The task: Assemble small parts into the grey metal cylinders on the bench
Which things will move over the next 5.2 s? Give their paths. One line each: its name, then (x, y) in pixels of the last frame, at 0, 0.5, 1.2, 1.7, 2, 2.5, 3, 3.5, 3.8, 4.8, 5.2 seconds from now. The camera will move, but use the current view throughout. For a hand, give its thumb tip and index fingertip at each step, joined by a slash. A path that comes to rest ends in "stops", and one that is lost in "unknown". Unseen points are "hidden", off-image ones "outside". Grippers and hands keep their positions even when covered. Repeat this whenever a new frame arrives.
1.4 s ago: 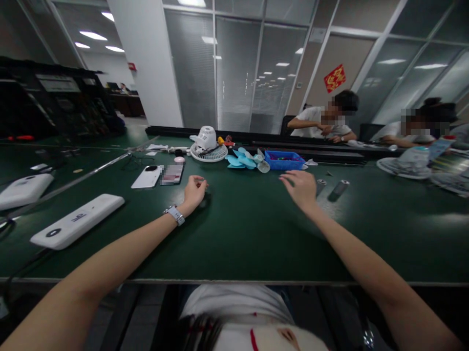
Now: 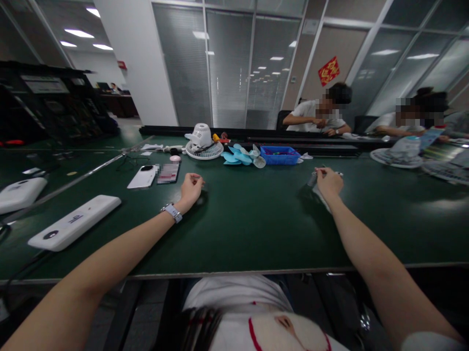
grey metal cylinder: (312, 179) (312, 179) (318, 176) (317, 179) (310, 176) (240, 195) (237, 194) (310, 176) stops
small dark part: hidden hidden hidden hidden hidden hidden (228, 190) (224, 199) (224, 199) hidden hidden
left hand: (201, 178)/(199, 177) (201, 179)/(199, 177) (202, 179)/(199, 177) (202, 181)/(200, 178) (205, 179)/(202, 176) (241, 192)/(236, 181) (229, 191)/(222, 183) (208, 177)/(206, 179) (202, 177)/(200, 178) (201, 180)/(202, 178) (201, 181)/(202, 178)
right hand: (318, 169)/(319, 171) (319, 169)/(320, 171) (315, 172)/(317, 173) (308, 178)/(318, 176) (300, 176)/(309, 175) (230, 204)/(235, 196) (233, 203)/(236, 194) (300, 176)/(309, 174) (299, 174)/(319, 166) (294, 170)/(291, 162) (319, 173)/(318, 166)

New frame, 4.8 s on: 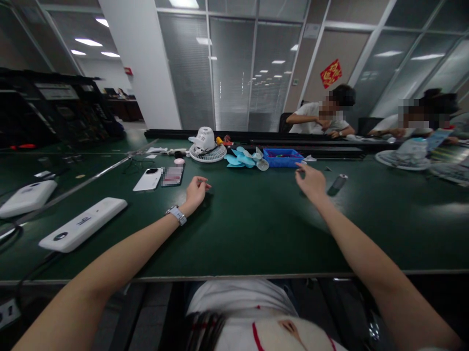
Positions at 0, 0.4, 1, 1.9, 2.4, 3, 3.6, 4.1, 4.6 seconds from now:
grey metal cylinder: (313, 181) (313, 181) (313, 181) (313, 182) (313, 181) (311, 178) (243, 200) (238, 200) (271, 180)
left hand: (205, 183)/(206, 181) (205, 184)/(206, 181) (205, 183)/(206, 181) (206, 184)/(206, 181) (206, 184)/(207, 181) (210, 184)/(210, 180) (242, 195)/(243, 198) (237, 189)/(231, 183) (230, 198)/(227, 186)
right hand: (298, 173)/(295, 165) (324, 176)/(322, 169) (319, 175)/(315, 170) (314, 175)/(313, 172) (313, 176)/(314, 172) (302, 176)/(310, 178) (232, 208)/(237, 202) (232, 209)/(236, 201) (264, 182)/(269, 179)

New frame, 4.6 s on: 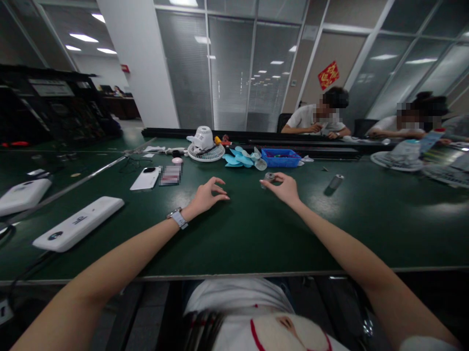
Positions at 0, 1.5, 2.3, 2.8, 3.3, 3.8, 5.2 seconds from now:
grey metal cylinder: (269, 179) (308, 181) (308, 181) (311, 179) (311, 180) (308, 180) (306, 176)
left hand: (229, 197)/(225, 185) (201, 180)/(204, 188) (203, 179)/(206, 188) (204, 179)/(206, 188) (204, 179)/(206, 188) (210, 178)/(212, 187) (214, 184)/(211, 182)
right hand: (262, 181)/(267, 178) (314, 170)/(314, 164) (316, 173)/(314, 170) (307, 177)/(313, 170) (305, 180)/(309, 180) (300, 179)/(305, 180) (297, 174)/(302, 172)

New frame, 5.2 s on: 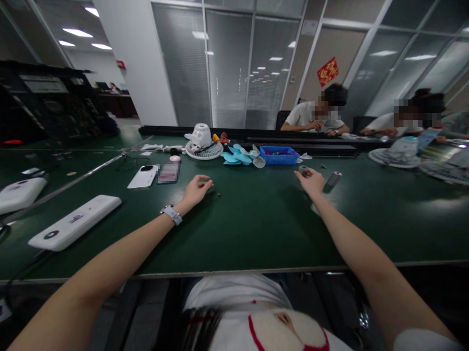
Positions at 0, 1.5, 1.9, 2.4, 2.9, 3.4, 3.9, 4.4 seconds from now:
left hand: (212, 183)/(209, 180) (203, 183)/(200, 178) (204, 182)/(201, 179) stops
right hand: (295, 172)/(300, 170) (312, 171)/(309, 166) (312, 171)/(310, 168) (314, 173)/(309, 169) (314, 174)/(308, 171) (307, 175)/(309, 170) (306, 174)/(309, 170) (298, 176)/(306, 175)

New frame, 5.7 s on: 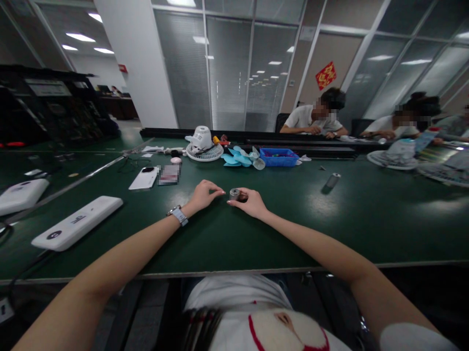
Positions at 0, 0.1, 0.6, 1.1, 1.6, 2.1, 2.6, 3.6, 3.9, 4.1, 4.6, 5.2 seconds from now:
grey metal cylinder: (234, 195) (240, 191) (308, 179) (306, 180) (306, 180) (306, 180) (306, 180) (306, 180) (306, 177) (306, 176) (308, 178) (235, 193)
left hand: (225, 191)/(224, 193) (225, 197)/(225, 199) (209, 180)/(209, 181) (207, 181)/(206, 181) (208, 182)/(206, 181) (208, 183)/(207, 181) (208, 182)/(207, 182) (209, 183)/(208, 182) (209, 183)/(208, 181) (209, 183)/(208, 182) (210, 182)/(208, 181) (234, 188)/(232, 179)
right hand: (229, 204)/(231, 193) (234, 200)/(236, 189) (301, 179)/(308, 178) (232, 204)/(227, 192) (237, 200)/(230, 198) (314, 173)/(312, 170) (311, 171)/(308, 169) (306, 173)/(308, 169) (306, 173)/(308, 169) (304, 175)/(307, 171) (300, 177)/(308, 177) (229, 200)/(231, 192)

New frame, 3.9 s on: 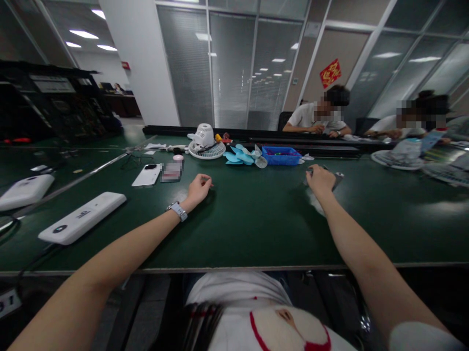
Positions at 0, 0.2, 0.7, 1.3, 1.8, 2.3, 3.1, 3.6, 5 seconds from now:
grey metal cylinder: (309, 175) (308, 175) (311, 177) (237, 191) (236, 190) (248, 184) (311, 179) stops
left hand: (211, 180)/(210, 179) (210, 180)/(209, 179) (212, 180)/(210, 178) (236, 186)/(234, 177) (231, 175)/(221, 169) (223, 189)/(218, 180) (202, 180)/(205, 184) stops
right hand: (308, 172)/(311, 169) (307, 174)/(310, 170) (302, 176)/(310, 176) (230, 198)/(233, 189) (230, 198)/(233, 189) (242, 190)/(245, 182) (271, 173)/(277, 162) (231, 200)/(224, 200) (315, 171)/(312, 168)

